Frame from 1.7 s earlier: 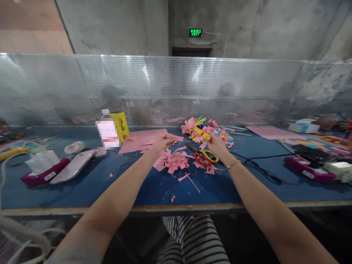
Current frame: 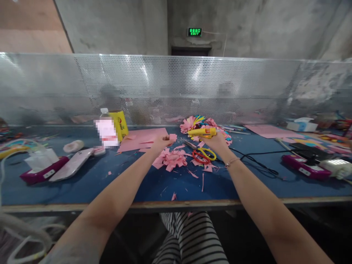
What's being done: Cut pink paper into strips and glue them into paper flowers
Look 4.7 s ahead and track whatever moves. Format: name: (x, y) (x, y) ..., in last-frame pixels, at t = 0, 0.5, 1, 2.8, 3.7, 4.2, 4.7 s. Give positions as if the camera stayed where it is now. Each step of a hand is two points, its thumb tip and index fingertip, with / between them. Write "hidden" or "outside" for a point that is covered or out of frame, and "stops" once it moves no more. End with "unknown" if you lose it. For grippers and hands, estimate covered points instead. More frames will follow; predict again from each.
yellow hot glue gun: (203, 136) (200, 136) (197, 139) hidden (199, 135) (200, 135) (212, 134)
wide pink paper strip: (171, 139) (172, 136) (175, 136) (175, 138) (174, 136) (168, 135) (164, 139)
left hand: (176, 141)/(170, 143) (175, 138)/(174, 140) (176, 138)/(178, 141) (180, 141)/(179, 138) (179, 139)/(177, 136) (173, 136)/(172, 138) (161, 143)/(163, 139)

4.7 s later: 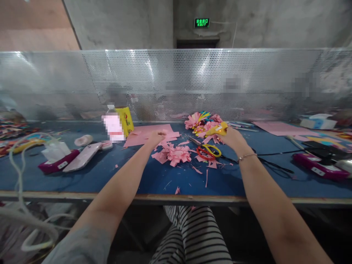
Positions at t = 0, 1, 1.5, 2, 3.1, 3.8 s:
yellow hot glue gun: (217, 130) (224, 141) (227, 146) stops
scissors with red and yellow handles: (205, 150) (205, 150) (202, 148) (201, 147) (198, 140) (197, 137)
wide pink paper strip: (168, 135) (162, 135) (164, 135) (162, 135) (164, 129) hidden
left hand: (166, 138)/(167, 135) (150, 140)/(151, 134) (158, 145)/(160, 146) (158, 136)/(161, 130) (165, 132)/(163, 122) unknown

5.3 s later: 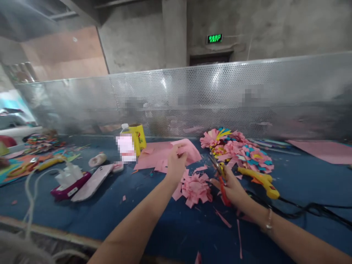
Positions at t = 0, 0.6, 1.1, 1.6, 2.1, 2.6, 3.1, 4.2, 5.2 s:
scissors with red and yellow handles: (221, 178) (219, 176) (221, 172) (219, 173) (221, 176) (220, 176) (219, 175) (221, 177) (218, 189)
wide pink paper strip: (186, 150) (193, 152) (183, 137) (192, 144) (188, 142) (187, 141) (187, 143) (192, 146) (187, 153)
left hand: (185, 154)/(186, 144) (192, 156)/(192, 146) (190, 152)/(183, 135) (193, 155)/(188, 136) (191, 156)/(189, 137) (188, 155)/(186, 136) (188, 155)/(187, 135) (192, 158)/(191, 138) (189, 155)/(178, 138)
right hand: (212, 177)/(215, 169) (211, 179)/(215, 171) (212, 176)/(216, 168) (209, 179)/(211, 169) (211, 180)/(213, 177) (211, 179)/(215, 179) (209, 181)/(218, 182) (211, 173)/(218, 183) (226, 171)/(231, 176)

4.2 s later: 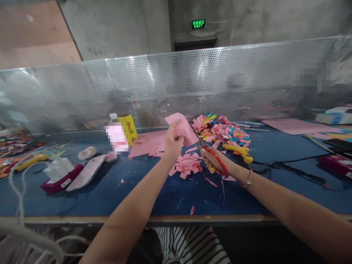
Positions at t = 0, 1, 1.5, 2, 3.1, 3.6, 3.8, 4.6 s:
scissors with red and yellow handles: (208, 153) (206, 164) (206, 164) (207, 165) (208, 153) (210, 149) (211, 150) (206, 153)
wide pink paper strip: (182, 128) (178, 136) (179, 139) (178, 135) (166, 126) (164, 124) (164, 124) (170, 124)
left hand: (182, 138)/(180, 120) (180, 137)/(168, 122) (179, 142)/(180, 137) (181, 140)/(181, 141) (172, 131)/(174, 132) (172, 130)/(173, 131) (172, 130)/(172, 131) (178, 132)/(180, 134)
right hand: (200, 149)/(205, 158) (212, 148)/(216, 152) (232, 151)/(238, 152) (206, 158)/(213, 160) (205, 158)/(208, 152) (204, 149)/(210, 146) (203, 150)/(208, 148) (202, 155)/(206, 149)

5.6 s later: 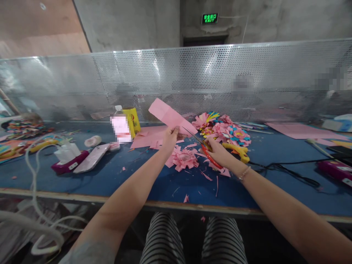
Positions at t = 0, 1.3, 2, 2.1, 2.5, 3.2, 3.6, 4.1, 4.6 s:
wide pink paper strip: (172, 117) (175, 117) (174, 118) (174, 117) (184, 125) (183, 124) (183, 127) (186, 128) (187, 130)
left hand: (180, 127)/(182, 129) (182, 128)/(184, 130) (181, 127)/(182, 129) (180, 126)/(182, 128) (183, 128)/(184, 131) (184, 127)/(184, 131) (182, 125)/(180, 131) (188, 130)/(185, 134) (187, 130)/(185, 134)

